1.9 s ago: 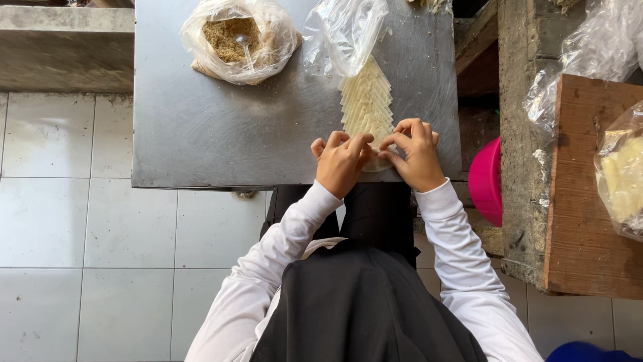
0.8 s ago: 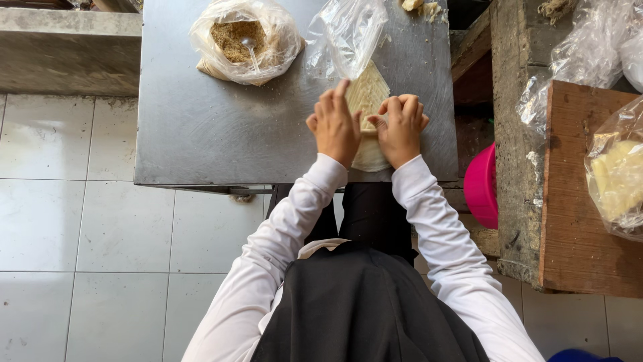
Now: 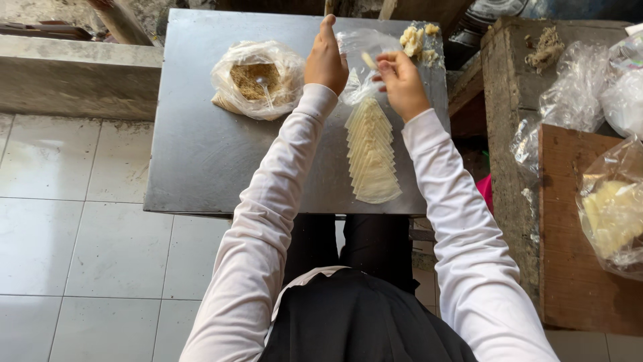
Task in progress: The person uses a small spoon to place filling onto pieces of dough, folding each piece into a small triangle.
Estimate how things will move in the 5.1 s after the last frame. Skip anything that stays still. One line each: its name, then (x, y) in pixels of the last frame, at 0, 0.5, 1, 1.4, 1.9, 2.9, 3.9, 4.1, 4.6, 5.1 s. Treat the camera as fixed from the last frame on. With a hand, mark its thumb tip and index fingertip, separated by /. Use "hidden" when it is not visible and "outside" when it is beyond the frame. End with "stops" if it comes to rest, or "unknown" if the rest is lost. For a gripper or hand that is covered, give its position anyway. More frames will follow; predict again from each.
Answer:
small clear plastic spoon: (265, 90) (265, 90) (259, 91) (261, 89) (270, 81) (284, 85) (386, 184) (385, 186) (408, 187) (285, 79)
left hand: (339, 51)/(328, 14) (341, 172)/(333, 149) (313, 220)/(307, 204) (294, 222)/(288, 206) (291, 221)/(285, 207) (300, 222)/(295, 206) (358, 198)/(353, 175) (357, 198)/(353, 175) (356, 197)/(352, 175) (361, 196)/(361, 174)
right hand: (381, 63)/(380, 61) (310, 96)/(306, 79) (270, 103)/(260, 96) (266, 109)/(262, 102) (279, 73)/(284, 75) (312, 76)/(305, 81) (412, 177)/(406, 178) (411, 181)/(405, 181) (436, 187)/(431, 186) (307, 73)/(302, 66)

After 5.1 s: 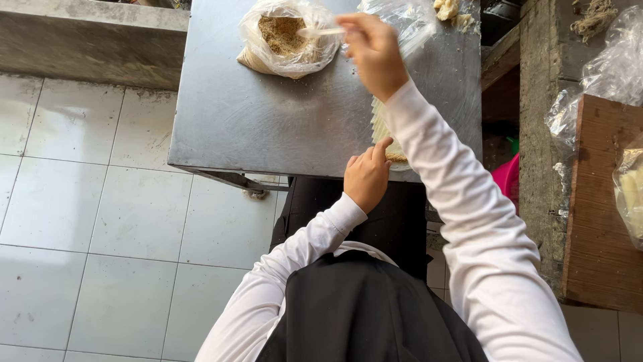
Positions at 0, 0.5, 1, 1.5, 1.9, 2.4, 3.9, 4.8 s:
small clear plastic spoon: (320, 32) (294, 47) stops
pale dough wrapper: (397, 153) (397, 153) (405, 157) (403, 158) (402, 158) (398, 146) (394, 144) (397, 138)
left hand: (388, 163)/(389, 139) (385, 158)/(388, 136) (397, 157)/(400, 137) (402, 168)/(406, 143) (396, 164)/(405, 145) (396, 149)/(402, 129) (394, 143)/(390, 130) (391, 143)/(393, 133)
right hand: (343, 24)/(337, 18) (439, 134)/(442, 127) (418, 162)/(425, 163) (408, 162)/(413, 154) (401, 167)/(405, 156) (405, 151)/(408, 143) (401, 148)/(408, 144) (401, 144)/(404, 139)

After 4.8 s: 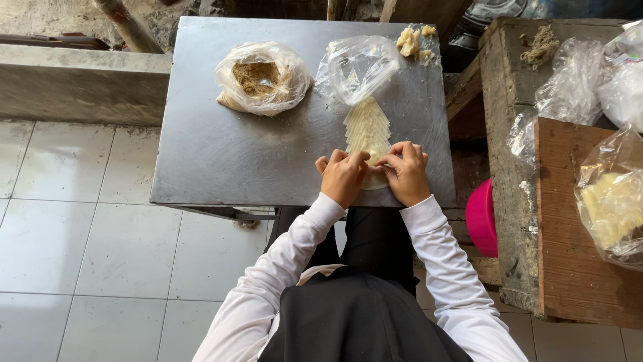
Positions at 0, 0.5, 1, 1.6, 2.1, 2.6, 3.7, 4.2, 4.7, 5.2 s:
small clear plastic spoon: (273, 85) (273, 85) (273, 85) (273, 85) (266, 71) (278, 77) (383, 171) (392, 182) (288, 74) (271, 84)
pale dough wrapper: (374, 163) (370, 160) (367, 156) (356, 110) (346, 68) stops
left hand: (366, 169)/(367, 159) (368, 163)/(358, 138) (354, 183)/(347, 164) (356, 186)/(352, 167) (350, 187)/(350, 183) (349, 190)/(348, 179) (353, 185)/(346, 160) (353, 185)/(347, 159) (352, 183)/(350, 160) (360, 184)/(357, 159)
right hand: (376, 168)/(379, 164) (369, 152)/(384, 148) (375, 161)/(368, 145) (315, 72)/(326, 51) (269, 58)/(268, 60) (297, 54)/(289, 64) (410, 158)/(401, 162) (417, 179)/(412, 178) (309, 74)/(300, 66) (393, 171)/(399, 166)

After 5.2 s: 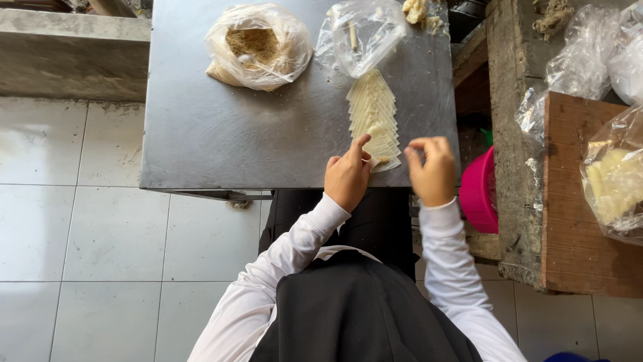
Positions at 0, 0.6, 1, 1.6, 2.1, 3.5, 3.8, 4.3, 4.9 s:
small clear plastic spoon: (276, 52) (253, 64) stops
pale dough wrapper: (382, 153) (381, 156) (380, 155) (377, 152) (375, 156) (375, 145) (376, 145) (374, 145) (366, 135)
left hand: (369, 163)/(367, 136) (372, 164)/(370, 137) (372, 164)/(369, 136) (370, 164)/(369, 137) (369, 161)/(376, 148) (372, 147)/(369, 134) (368, 147)/(372, 132) (367, 144)/(371, 133) (356, 120)/(338, 88)
right hand: (406, 149)/(412, 143) (396, 165)/(405, 158) (393, 159)/(396, 160) (381, 166)/(379, 159) (377, 174)/(376, 160) (379, 150)/(384, 145) (379, 151)/(384, 144) (379, 151)/(382, 145) (368, 121)/(379, 118)

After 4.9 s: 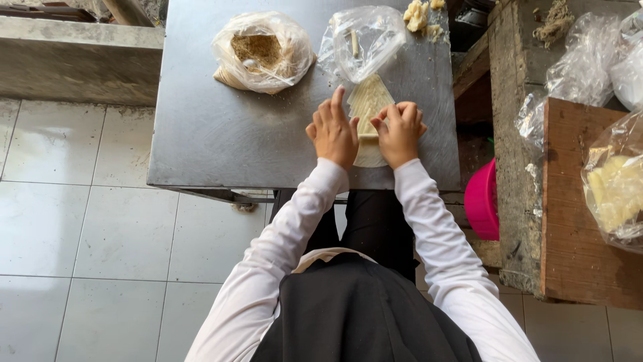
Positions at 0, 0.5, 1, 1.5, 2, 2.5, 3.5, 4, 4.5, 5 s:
small clear plastic spoon: (258, 68) (258, 68) (258, 68) (252, 43) (267, 52) (289, 50) (353, 160) (356, 169) (383, 144) (269, 62)
pale dough wrapper: (368, 135) (382, 68) (358, 45) stops
pale dough wrapper: (370, 155) (370, 155) (358, 150) (350, 156) (340, 162) stops
left hand: (357, 119)/(339, 87) (361, 161)/(355, 134) (359, 161)/(353, 142) (349, 161)/(341, 138) (320, 166)/(313, 140) (322, 165)/(313, 142) (323, 171)/(312, 146) (324, 170)/(312, 145) (324, 171)/(312, 147) (322, 171)/(317, 148)
right hand: (369, 121)/(380, 118) (390, 68)/(393, 70) (280, 90)/(270, 72) (252, 36)/(251, 36) (273, 36)/(271, 47) (317, 31)/(309, 42) (372, 153)/(365, 153) (373, 173)/(368, 170) (395, 151)/(385, 147) (291, 81)/(297, 46)

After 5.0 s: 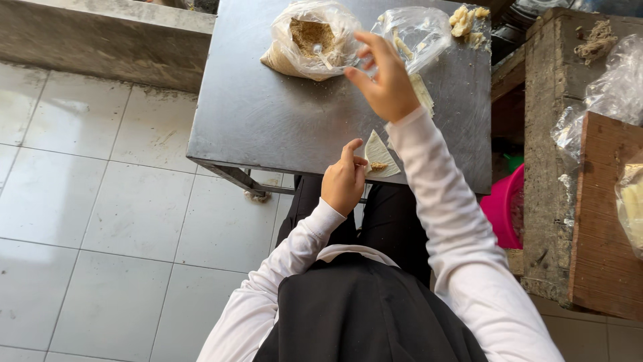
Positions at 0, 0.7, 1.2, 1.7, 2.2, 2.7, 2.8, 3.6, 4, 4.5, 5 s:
pale dough wrapper: (380, 158) (380, 156) (377, 150) (377, 150) (375, 149) (378, 147) (376, 148) (375, 149) (370, 147) (391, 98) (402, 28)
left hand: (361, 165)/(358, 142) (371, 168)/(366, 141) (371, 167)/(368, 140) (373, 166)/(377, 150) (375, 160)/(366, 137) (378, 156)/(373, 139) (378, 157)/(368, 137) (369, 156)/(370, 145) (366, 134)/(351, 101) (368, 141)/(358, 110) (393, 147)/(392, 125)
right hand: (347, 73)/(357, 41) (395, 165)/(400, 165) (380, 169)/(380, 162) (377, 181)/(377, 166) (376, 163)/(385, 156) (380, 158)/(388, 155) (379, 158)/(387, 154) (379, 157)/(383, 155) (370, 129)/(383, 125) (400, 103)/(402, 104) (380, 69)/(388, 56)

